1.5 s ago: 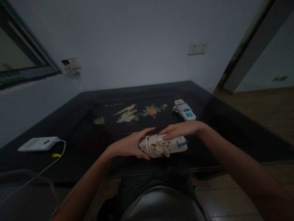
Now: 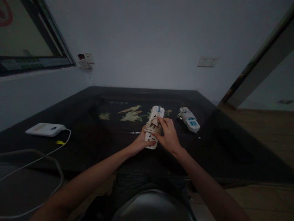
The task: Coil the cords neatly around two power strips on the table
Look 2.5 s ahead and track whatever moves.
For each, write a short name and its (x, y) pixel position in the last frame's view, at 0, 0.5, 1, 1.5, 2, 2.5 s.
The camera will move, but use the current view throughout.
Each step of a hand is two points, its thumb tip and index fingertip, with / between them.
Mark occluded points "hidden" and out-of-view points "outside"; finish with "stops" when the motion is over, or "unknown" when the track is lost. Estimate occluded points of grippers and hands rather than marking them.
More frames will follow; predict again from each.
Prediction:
white power strip with wrapped cord: (154, 127) (151, 122) (146, 118) (153, 116) (168, 115) (175, 118)
left hand: (156, 142)/(151, 126) (156, 135)/(151, 125) (150, 129)/(147, 122) (146, 123)/(141, 112) (168, 124)/(163, 113) (173, 123)/(169, 116)
right hand: (154, 132)/(155, 117) (154, 129)/(165, 111) (147, 135)/(146, 132) (154, 127)/(154, 131) (171, 123)/(171, 126) (176, 122)/(175, 127)

